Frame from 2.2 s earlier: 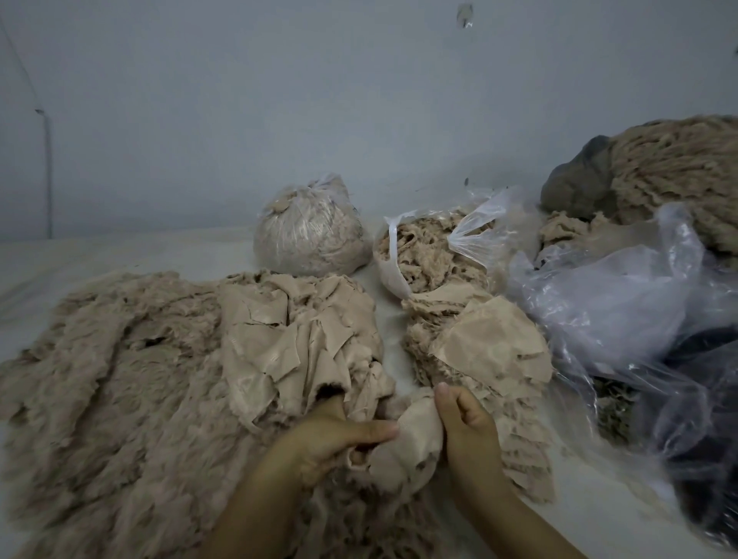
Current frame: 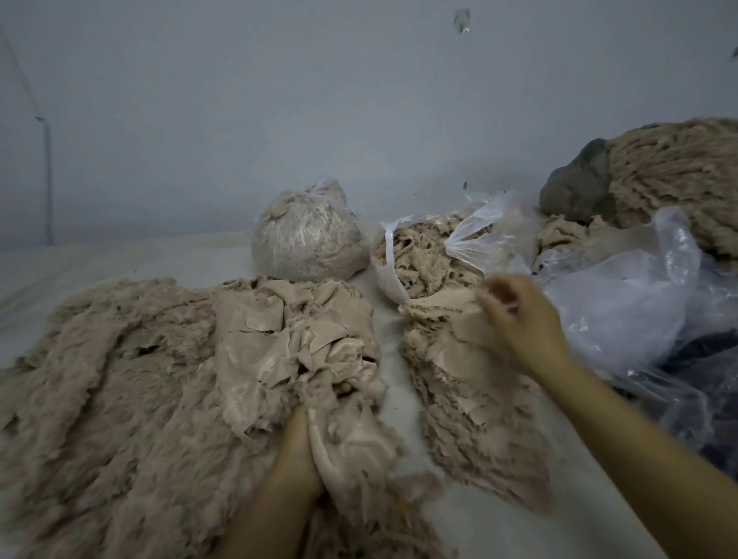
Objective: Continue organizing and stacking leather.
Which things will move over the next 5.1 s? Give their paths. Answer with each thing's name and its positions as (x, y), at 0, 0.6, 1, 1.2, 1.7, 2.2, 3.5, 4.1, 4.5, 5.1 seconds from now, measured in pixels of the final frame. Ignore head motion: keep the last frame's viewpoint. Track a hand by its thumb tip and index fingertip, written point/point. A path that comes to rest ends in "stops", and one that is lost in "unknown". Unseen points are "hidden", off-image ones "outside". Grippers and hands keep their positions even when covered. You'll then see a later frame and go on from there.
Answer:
narrow beige leather piece: (482, 330) (504, 339) (504, 339) (504, 339) (504, 339) (504, 339) (504, 339) (504, 339) hidden hidden
broad beige fur-backed leather piece: (352, 449) (398, 422) (407, 453) (403, 451) (390, 439) (411, 442) (427, 435) (431, 468) (471, 326) (483, 351)
left hand: (314, 394)/(345, 389) (371, 379)/(394, 394) (388, 387)/(401, 395) (377, 380)/(386, 393) (332, 375)/(354, 379) (401, 415)/(400, 410) (378, 400)/(375, 399) (412, 412)/(399, 398) (373, 383)/(395, 386) (373, 383)/(396, 391)
right hand: (474, 294)/(473, 295) (411, 395)/(413, 400) (400, 419)/(415, 429) (409, 426)/(397, 437) (405, 428)/(393, 424) (410, 419)/(424, 393) (435, 401)/(447, 395) (401, 435)/(404, 437) (481, 285)/(483, 294) (400, 432)/(419, 454)

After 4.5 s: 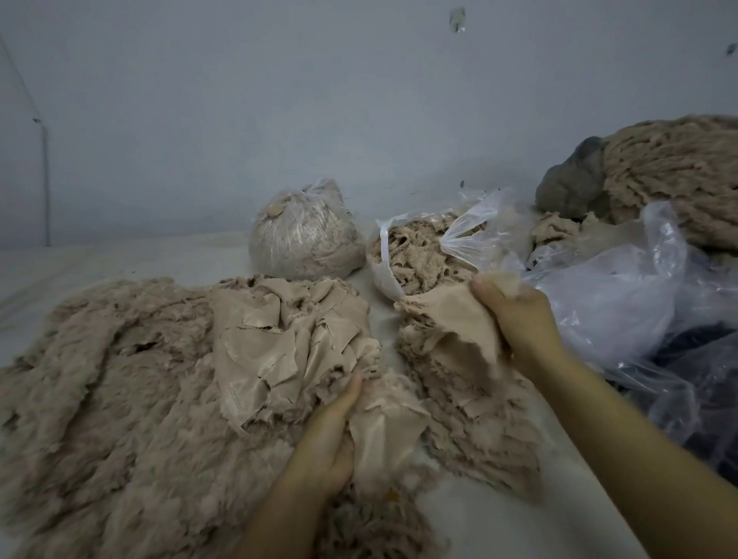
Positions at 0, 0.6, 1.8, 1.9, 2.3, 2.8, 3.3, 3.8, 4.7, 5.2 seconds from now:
broad beige fur-backed leather piece: (464, 320) (475, 344) (475, 344) (475, 344) (475, 344) (475, 344) (475, 344) (475, 344) hidden hidden
beige fur-backed leather piece: (386, 432) (379, 432) (385, 457) (387, 462) (389, 464) (409, 484) (422, 452) (435, 353) (480, 323) (480, 323)
left hand: (367, 377)/(389, 380) (367, 377)/(390, 385) (368, 383)/(363, 379) (363, 382)/(356, 378) (366, 384)/(357, 384) (397, 410)/(390, 398) (385, 376)/(399, 388) (413, 362)/(421, 360) (398, 434)/(399, 455) (348, 368)/(363, 384)
right hand: (473, 279)/(475, 289) (394, 424)/(412, 445) (382, 436)/(389, 458) (386, 439)/(403, 475) (383, 433)/(374, 452) (391, 446)/(394, 463) (412, 410)/(402, 421) (428, 314)/(409, 327) (392, 373)/(400, 383) (397, 355)/(404, 367)

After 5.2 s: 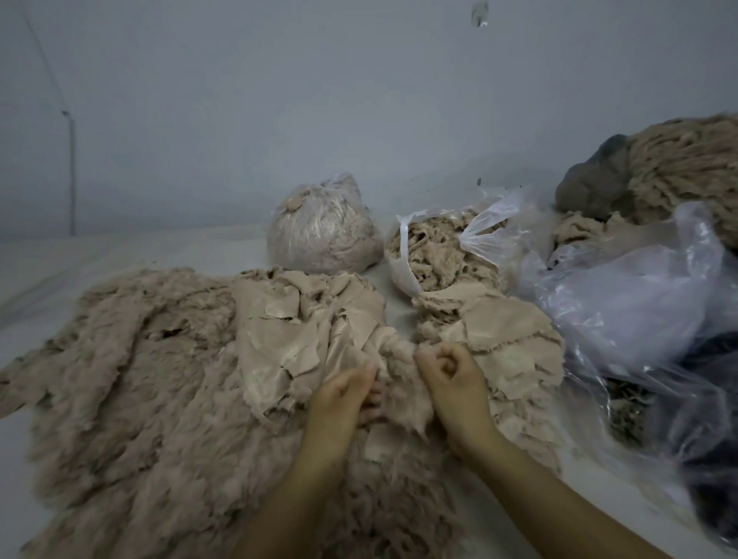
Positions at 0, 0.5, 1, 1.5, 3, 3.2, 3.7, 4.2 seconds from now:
beige fur-backed leather piece: (401, 380) (374, 414) (387, 437) (393, 429) (449, 392) (483, 326) (509, 336) (509, 336)
squarish beige leather piece: hidden hidden hidden hidden hidden hidden (375, 346) (376, 381)
left hand: (371, 360)/(384, 377) (346, 385)/(377, 394) (390, 382)/(400, 398) (377, 362)/(397, 367) (379, 374)/(393, 382) (375, 369)/(391, 408) (373, 343)/(398, 365) (339, 364)/(356, 352)
right hand: (418, 350)/(424, 362) (411, 388)/(405, 403) (383, 391)/(369, 409) (389, 397)/(381, 414) (444, 327)/(467, 364) (483, 269)/(482, 302) (383, 388)/(403, 342) (413, 414)/(413, 427)

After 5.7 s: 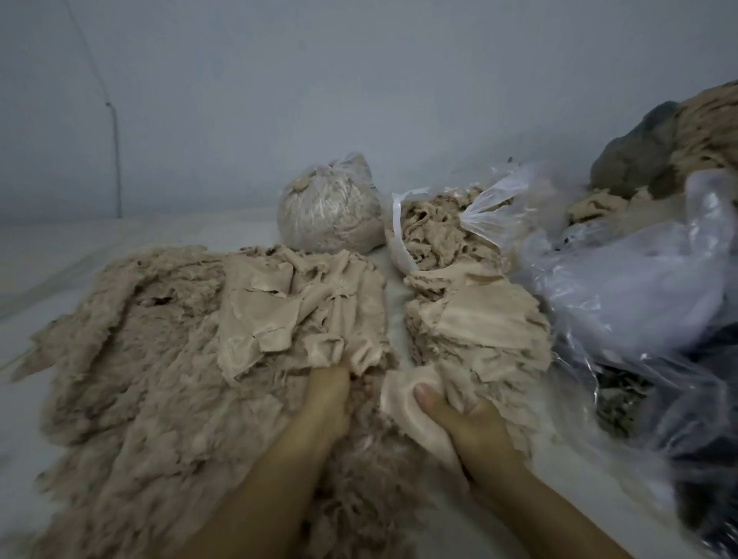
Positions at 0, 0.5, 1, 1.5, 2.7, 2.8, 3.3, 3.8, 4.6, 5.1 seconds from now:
squarish beige leather piece: (421, 409) (389, 409) (391, 417) (383, 428) (366, 356) (368, 360) (349, 361) (353, 361) (464, 302) (472, 298)
stack of beige leather pieces: (487, 367) (487, 367) (487, 367) (487, 367) (487, 367) (487, 367) (487, 367) (487, 367) (469, 354) (467, 347)
left hand: (351, 364)/(362, 358) (354, 346)/(355, 350) (393, 372)/(391, 403) (378, 367)/(384, 402) (337, 327)/(336, 340) (336, 327)/(338, 343) (322, 324)/(335, 331) (346, 331)/(361, 330) (372, 397)/(387, 364) (336, 402)/(356, 391)
right hand: (413, 389)/(407, 396) (407, 381)/(401, 397) (423, 382)/(429, 422) (414, 383)/(375, 402) (364, 363)/(366, 346) (371, 357)/(366, 350) (346, 380)/(352, 400) (335, 370)/(332, 407) (414, 360)/(435, 319) (422, 352)/(439, 330)

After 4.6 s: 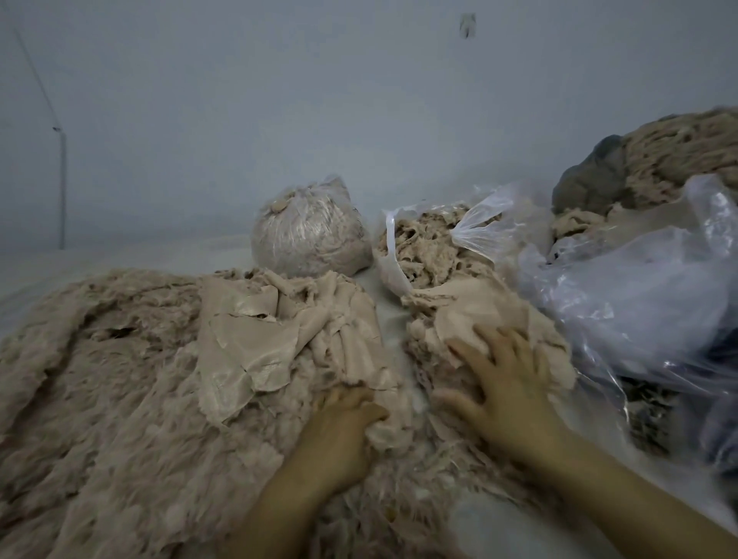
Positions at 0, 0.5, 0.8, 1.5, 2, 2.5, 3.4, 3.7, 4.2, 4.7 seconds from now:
squarish beige leather piece: (479, 317) (489, 311) (486, 334) stops
left hand: (381, 434)/(395, 393) (339, 444)/(361, 428) (328, 460)/(353, 447) (336, 446)/(338, 397) (313, 419)/(339, 397) (352, 423)/(361, 415) (371, 424)/(375, 421) (382, 426)/(394, 431) (315, 388)/(334, 404) (313, 384)/(332, 389)
right hand: (431, 385)/(445, 338) (440, 376)/(449, 350) (385, 523)/(378, 452) (368, 433)/(360, 446) (388, 472)/(383, 470) (385, 431)/(401, 448) (466, 377)/(454, 372) (383, 469)/(374, 467) (388, 453)/(394, 475) (376, 486)/(386, 517)

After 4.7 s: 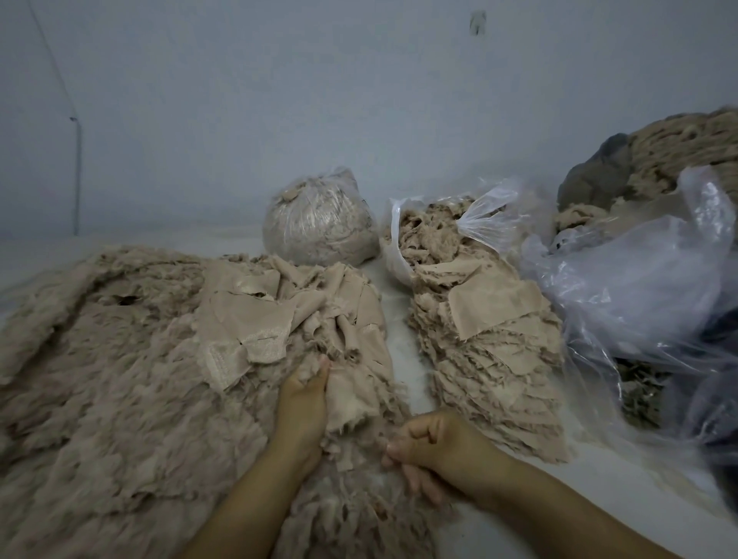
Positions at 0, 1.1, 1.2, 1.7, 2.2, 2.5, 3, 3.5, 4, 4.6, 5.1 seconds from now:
small beige fur-backed leather piece: hidden (370, 360) (366, 369) (348, 346) (355, 336) (380, 352) (399, 353) (393, 347) (399, 350) (393, 352) (399, 380)
left hand: (324, 355)/(341, 361) (346, 347)/(351, 350) (343, 347)/(349, 355) (332, 346)/(334, 321) (356, 344)/(348, 361) (351, 340)/(337, 375) (355, 351)/(360, 369) (371, 359)/(361, 380) (406, 384)/(387, 351) (368, 343)/(374, 367) (396, 361)/(390, 334)
right hand: (382, 443)/(390, 469) (387, 366)/(385, 352) (371, 376)/(369, 344) (356, 345)/(353, 352) (360, 361)/(365, 340) (404, 342)/(397, 342) (438, 324)/(418, 322) (413, 312)/(390, 325) (427, 319)/(421, 312) (403, 328)/(397, 332) (397, 333)/(398, 341)

